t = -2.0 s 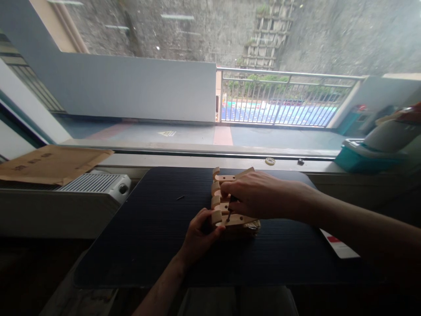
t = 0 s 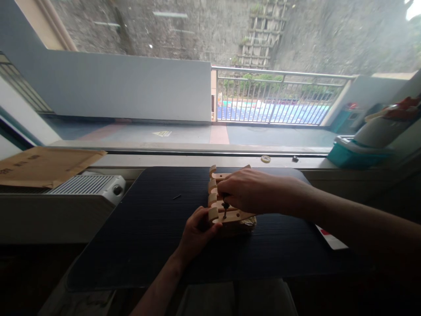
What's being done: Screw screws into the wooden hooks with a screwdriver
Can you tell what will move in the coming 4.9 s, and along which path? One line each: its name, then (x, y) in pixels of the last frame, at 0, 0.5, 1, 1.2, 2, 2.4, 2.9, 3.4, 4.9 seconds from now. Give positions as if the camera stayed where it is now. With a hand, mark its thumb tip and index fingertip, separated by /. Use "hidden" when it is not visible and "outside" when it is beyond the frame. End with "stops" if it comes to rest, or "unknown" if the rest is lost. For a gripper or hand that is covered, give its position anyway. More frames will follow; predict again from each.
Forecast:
small black-handled screwdriver: (226, 204) (228, 203) (226, 202) (226, 203) (239, 253) (239, 256) (241, 252) (243, 250) (240, 247)
left hand: (218, 223)/(216, 214) (219, 223)/(216, 214) (219, 224)/(216, 215) (219, 224)/(216, 214) (231, 272)/(225, 247) (228, 266)/(223, 242) stops
right hand: (229, 198)/(233, 204) (227, 196)/(230, 197) (225, 195)/(228, 195) (222, 197)/(226, 196) (233, 240)/(233, 229) (233, 243)/(229, 230) (237, 246)/(238, 230) (237, 248)/(241, 233) (234, 241)/(234, 228)

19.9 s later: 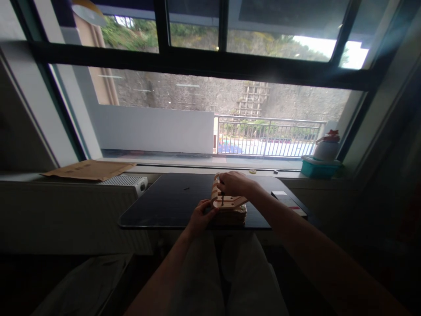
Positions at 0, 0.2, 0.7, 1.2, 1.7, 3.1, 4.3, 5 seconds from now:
small black-handled screwdriver: (223, 193) (224, 191) (222, 192) (223, 191) (224, 191) (224, 181) (224, 176) (225, 176)
left hand: (218, 209)/(217, 203) (217, 209)/(217, 203) (217, 209)/(217, 203) (217, 209)/(217, 203) (217, 209)/(218, 204) (221, 201)/(219, 192) (220, 198)/(218, 191) (221, 197)/(219, 192)
right hand: (218, 185)/(221, 186) (218, 183)/(224, 185) (217, 185)/(220, 185) (220, 186)/(224, 185) (218, 183)/(225, 184) (222, 170)/(224, 174) (222, 174)/(225, 176) (224, 175)/(226, 177)

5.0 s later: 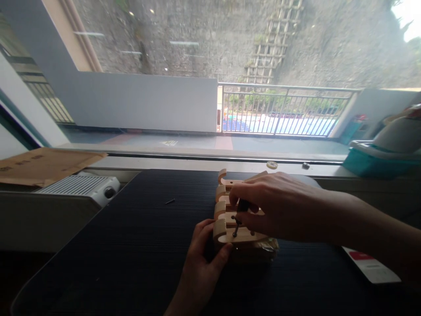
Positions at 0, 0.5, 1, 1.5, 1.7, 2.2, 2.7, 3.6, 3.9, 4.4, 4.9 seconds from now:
right hand: (238, 215)/(241, 214) (233, 209)/(242, 210) (241, 208)/(246, 212) (238, 213)/(242, 214) (241, 210)/(245, 214) (237, 211)/(246, 210) (237, 206)/(242, 205) (242, 215)/(250, 217) (254, 215)/(253, 226) (239, 213)/(248, 217) (248, 219)/(245, 231)

